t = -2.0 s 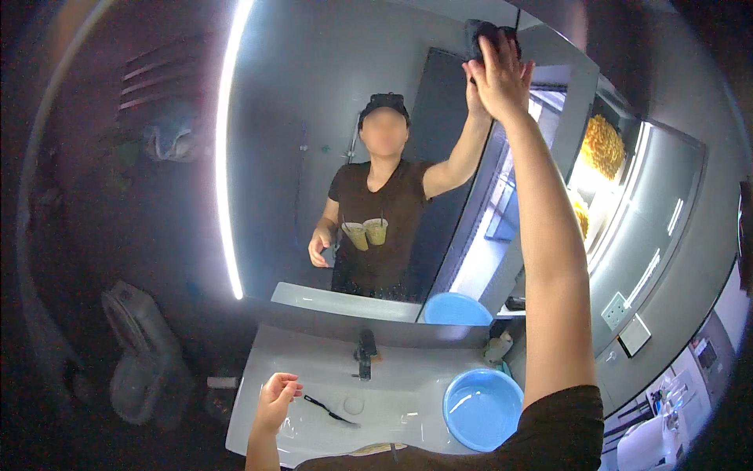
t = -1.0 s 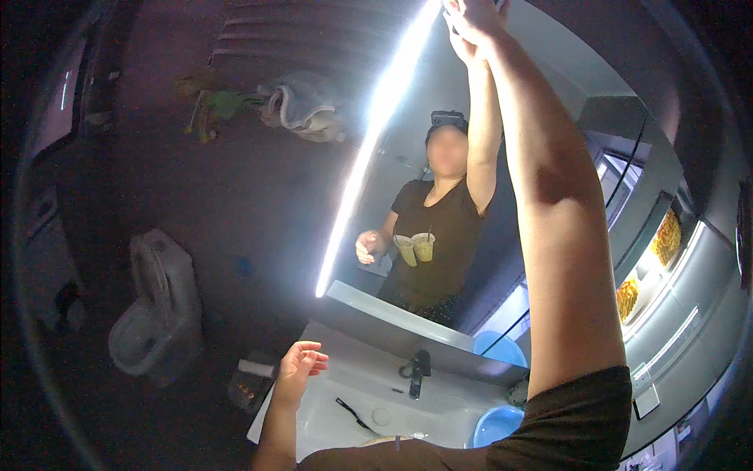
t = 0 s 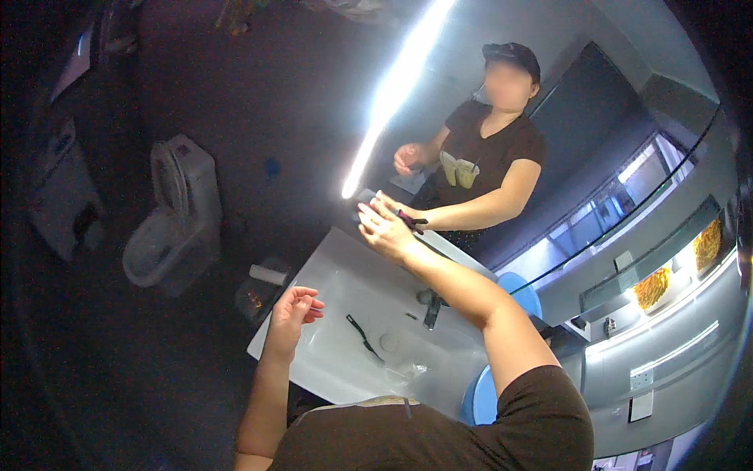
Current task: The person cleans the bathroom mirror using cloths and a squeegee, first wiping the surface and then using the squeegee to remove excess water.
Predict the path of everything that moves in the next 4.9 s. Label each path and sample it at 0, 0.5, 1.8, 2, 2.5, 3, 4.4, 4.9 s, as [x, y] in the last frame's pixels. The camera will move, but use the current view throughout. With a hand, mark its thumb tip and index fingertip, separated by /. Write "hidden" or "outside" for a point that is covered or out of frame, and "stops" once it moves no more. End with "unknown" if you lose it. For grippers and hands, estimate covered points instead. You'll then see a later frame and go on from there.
dark grey and pink cloth: [379, 210] [605, 155] [436, 125] [434, 196] [675, 119] [459, 226] [405, 211] [496, 283]
left hand: [307, 294]/[315, 292] [349, 289]/[357, 288] [334, 300]/[342, 299] [338, 300]/[345, 300] [362, 308]/[370, 308] [385, 317]/[391, 316] [336, 329]/[343, 328] [373, 332]/[381, 331]
right hand: [372, 235]/[369, 224] [612, 179]/[630, 170] [438, 152]/[426, 134] [428, 216]/[417, 206] [670, 97]/[688, 88] [453, 249]/[441, 239] [410, 230]/[394, 219] [485, 289]/[481, 287]

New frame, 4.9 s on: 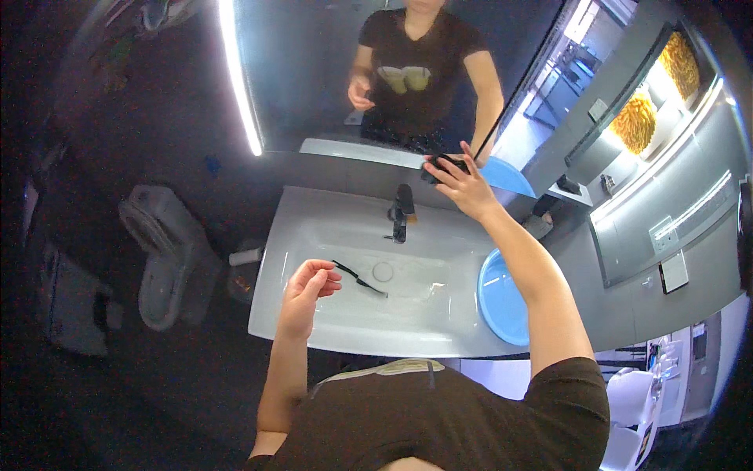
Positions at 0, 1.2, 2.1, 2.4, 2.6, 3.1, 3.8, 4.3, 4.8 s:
dark grey and pink cloth: [442, 170] [507, 313] stops
white folding squeegee: hidden hidden [664, 341] [664, 341] [664, 341] [653, 343] [665, 308] [645, 400] [617, 436]
left hand: [321, 267]/[331, 264] [579, 368]/[577, 369] [650, 348]/[647, 351] [654, 332]/[653, 334] [650, 318]/[648, 321] [656, 317]/[654, 320] [660, 320]/[657, 319] [631, 406]/[629, 401] [587, 453]/[585, 450]
right hand: [443, 181]/[438, 180] [579, 364]/[567, 362] [656, 363]/[655, 361] [661, 353]/[659, 351] [660, 342]/[659, 342] [646, 346]/[648, 351] [653, 330]/[653, 324] [623, 398]/[624, 394] [608, 403]/[595, 411]

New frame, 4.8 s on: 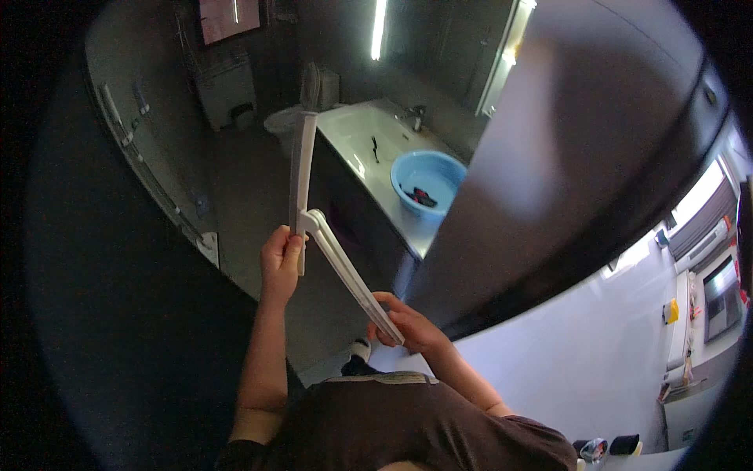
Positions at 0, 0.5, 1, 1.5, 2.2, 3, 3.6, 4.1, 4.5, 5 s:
white folding squeegee: [320, 233] [319, 100] outside outside outside outside [393, 1] [389, 44] [384, 70] [379, 107]
left hand: [295, 232]/[300, 239] [314, 130]/[315, 125] [322, 79]/[326, 75] [305, 69]/[314, 71] [300, 63]/[310, 65] [302, 66]/[313, 69] [304, 69]/[315, 73] [302, 73]/[312, 75] [302, 76]/[312, 78] [311, 83]/[321, 86]
right hand: [391, 313]/[371, 301] [359, 173]/[355, 173] [371, 40]/[379, 29] outside outside outside [387, 30]/[394, 21] [377, 77]/[385, 67] [370, 99]/[379, 91] [361, 133]/[375, 129]

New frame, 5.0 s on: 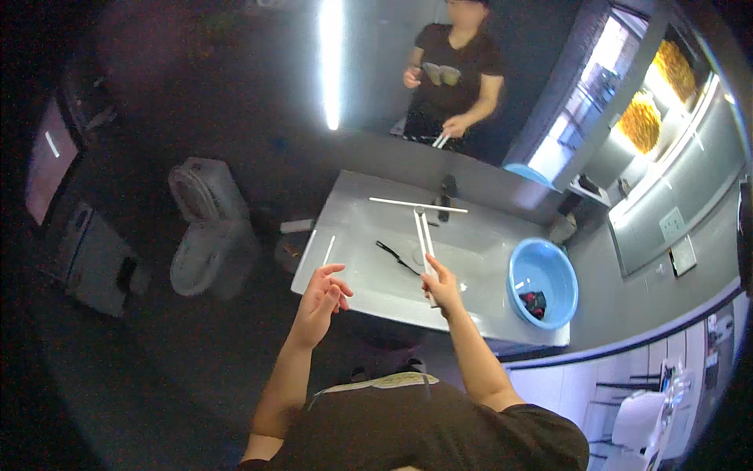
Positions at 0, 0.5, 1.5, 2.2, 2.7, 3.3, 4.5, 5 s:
white folding squeegee: [421, 221] [550, 278] [553, 298] [566, 276] [569, 273] [591, 268] [542, 116] outside
left hand: [335, 280]/[344, 264] [462, 275]/[463, 266] [517, 286]/[516, 285] [567, 222]/[565, 218] [561, 256]/[558, 257] [509, 297]/[516, 282] [458, 235]/[456, 213] [402, 226]/[399, 208]
right hand: [422, 275]/[426, 253] [533, 325]/[548, 302] [563, 341]/[559, 323] [591, 333]/[577, 313] [596, 333]/[582, 313] [604, 337]/[595, 313] [570, 227]/[575, 187] outside

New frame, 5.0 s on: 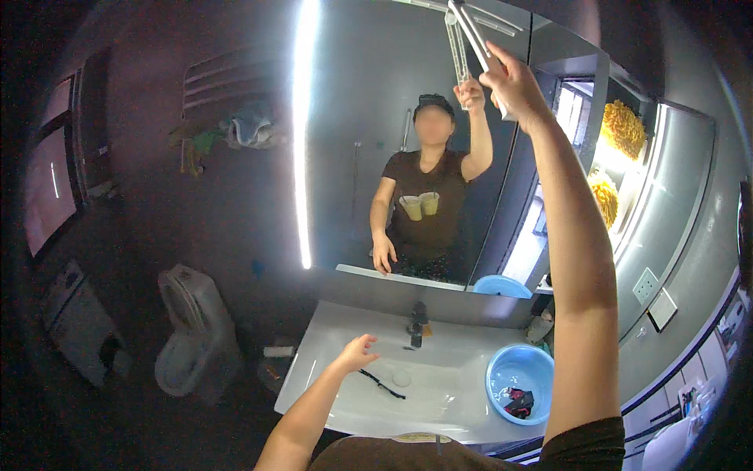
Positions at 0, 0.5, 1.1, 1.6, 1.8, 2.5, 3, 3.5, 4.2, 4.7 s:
white folding squeegee: [460, 16] [444, 76] [413, 309] [424, 346] [434, 345] [443, 358] [457, 347] [502, 304] [460, 304] [555, 37]
left hand: [378, 355]/[374, 337] [371, 355]/[370, 343] [379, 373]/[379, 362] [389, 380]/[389, 371] [398, 369]/[397, 365] [444, 295]/[445, 294] [447, 315]/[447, 316] [450, 345]/[451, 345] [419, 315]/[421, 316] [414, 315]/[422, 325]
right hand: [482, 72]/[488, 42] [470, 142]/[473, 106] [425, 366]/[430, 339] [433, 402]/[439, 377] [448, 408]/[451, 384] [478, 416]/[467, 398] [492, 408]/[475, 389] [522, 382]/[508, 358] [508, 377]/[499, 350] [572, 94]/[576, 68]

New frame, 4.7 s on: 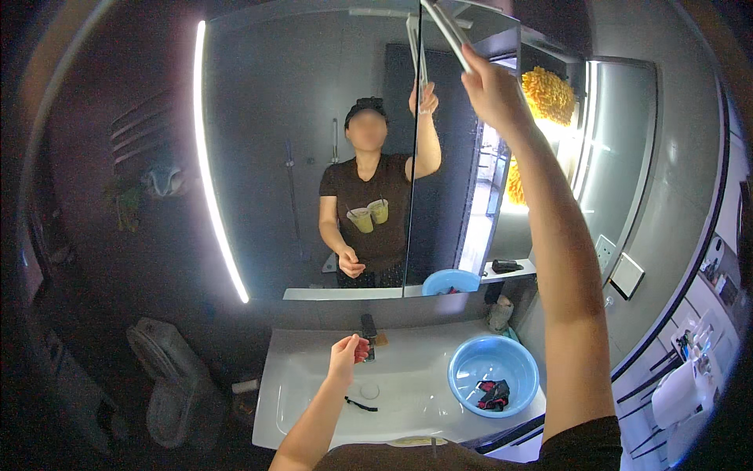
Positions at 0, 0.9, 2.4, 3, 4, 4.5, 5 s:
white folding squeegee: [435, 14] [443, 89] [493, 25] [480, 131] [449, 354] [488, 368] [484, 370]
left hand: [356, 332]/[366, 339] [370, 337]/[378, 345] [368, 347]/[375, 353] [378, 351]/[384, 357] [394, 337]/[398, 340] [411, 291]/[409, 297] [409, 292]/[402, 293]
right hand: [464, 71]/[466, 42] [477, 166]/[477, 135] [522, 81]/[523, 56] [515, 207]/[517, 177] [472, 399]/[472, 380] [493, 423]/[502, 403] [492, 425]/[499, 405]

